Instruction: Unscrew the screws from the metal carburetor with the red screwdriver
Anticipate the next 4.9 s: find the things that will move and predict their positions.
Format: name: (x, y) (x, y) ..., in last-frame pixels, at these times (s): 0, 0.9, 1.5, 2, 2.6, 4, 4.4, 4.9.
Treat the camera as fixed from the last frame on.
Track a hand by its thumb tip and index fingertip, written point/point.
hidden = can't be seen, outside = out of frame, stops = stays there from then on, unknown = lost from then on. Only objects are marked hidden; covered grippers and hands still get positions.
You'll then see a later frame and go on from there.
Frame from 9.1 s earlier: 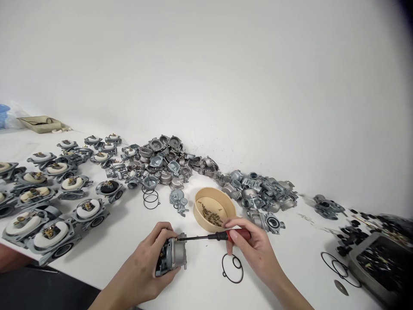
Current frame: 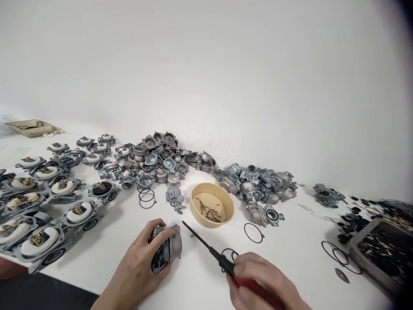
red-handled screwdriver: hidden (207, 236) (227, 234) (229, 239) (244, 224) (234, 227) stops

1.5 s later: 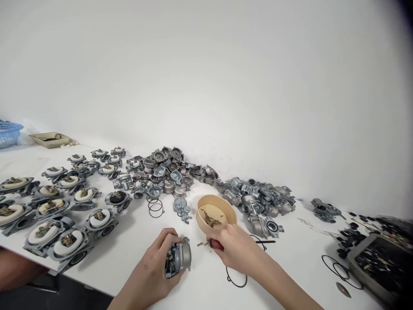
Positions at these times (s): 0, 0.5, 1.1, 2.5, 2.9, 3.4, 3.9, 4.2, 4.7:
metal carburetor: (177, 257) (177, 256) (177, 255) (178, 254) (178, 254) (179, 256) (178, 256) (178, 257) (191, 272)
red-handled screwdriver: (232, 243) (235, 247) (248, 232) (238, 236) (239, 235) (241, 234) (237, 237) (236, 238) (240, 244)
small brass screw: hidden hidden hidden (201, 240) (201, 237) (201, 237) (192, 237) (192, 238) (192, 245)
left hand: (177, 265)/(183, 245) (177, 263)/(182, 243) (179, 261)/(182, 242) (179, 260)/(184, 241) (179, 260)/(184, 240) (179, 260)/(185, 240) (181, 261)/(184, 242) (182, 265)/(184, 243) (200, 296)/(191, 249)
right hand: (219, 244)/(218, 252) (219, 243)/(212, 244) (254, 220)/(254, 231) (244, 222)/(244, 234) (246, 222)/(246, 234) (251, 221)/(247, 232) (248, 226)/(242, 233) (247, 228)/(241, 235) (254, 233)/(246, 239)

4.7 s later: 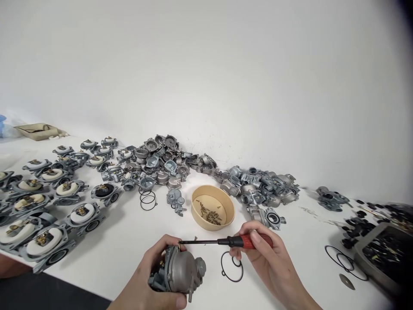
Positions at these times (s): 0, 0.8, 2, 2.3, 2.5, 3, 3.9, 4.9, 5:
small brass screw: (179, 243) (178, 247) (178, 249) (179, 250) (180, 251) stops
left hand: (184, 303)/(180, 246) outside/(183, 254) outside/(183, 253) outside/(182, 251) outside/(182, 252) outside/(182, 247) (186, 288)/(180, 253) (181, 285)/(181, 252) (181, 283)/(183, 252)
right hand: (250, 230)/(241, 236) (247, 229)/(239, 236) (246, 229)/(238, 236) (247, 229)/(240, 235) (248, 228)/(241, 236) (248, 227)/(242, 237) (251, 228)/(246, 237) (242, 232)/(238, 237) (239, 233)/(237, 237)

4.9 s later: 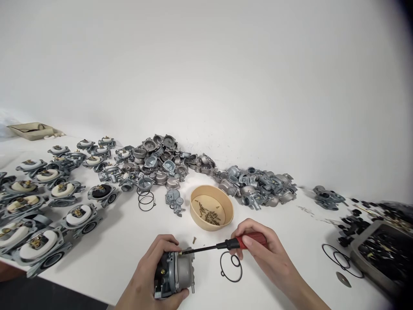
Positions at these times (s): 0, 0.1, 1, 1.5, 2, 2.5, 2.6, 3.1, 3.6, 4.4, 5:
red-handled screwdriver: (232, 244) (231, 242) (225, 242) (225, 241) (225, 241) (224, 242) (224, 243) (223, 242) (223, 242) (224, 243) (224, 247)
left hand: (180, 286)/(180, 253) (180, 284)/(182, 253) (175, 276)/(178, 249) (176, 282)/(178, 254) (172, 278)/(177, 255) (174, 277)/(178, 253) stops
right hand: (241, 233)/(238, 238) (238, 234)/(236, 237) (233, 246)/(235, 241) (232, 246)/(235, 238) (234, 234)/(229, 236) (233, 235)/(229, 239) (232, 240)/(229, 238) (233, 231)/(228, 236) (234, 235)/(229, 239) (234, 238)/(228, 240) (236, 232)/(231, 243)

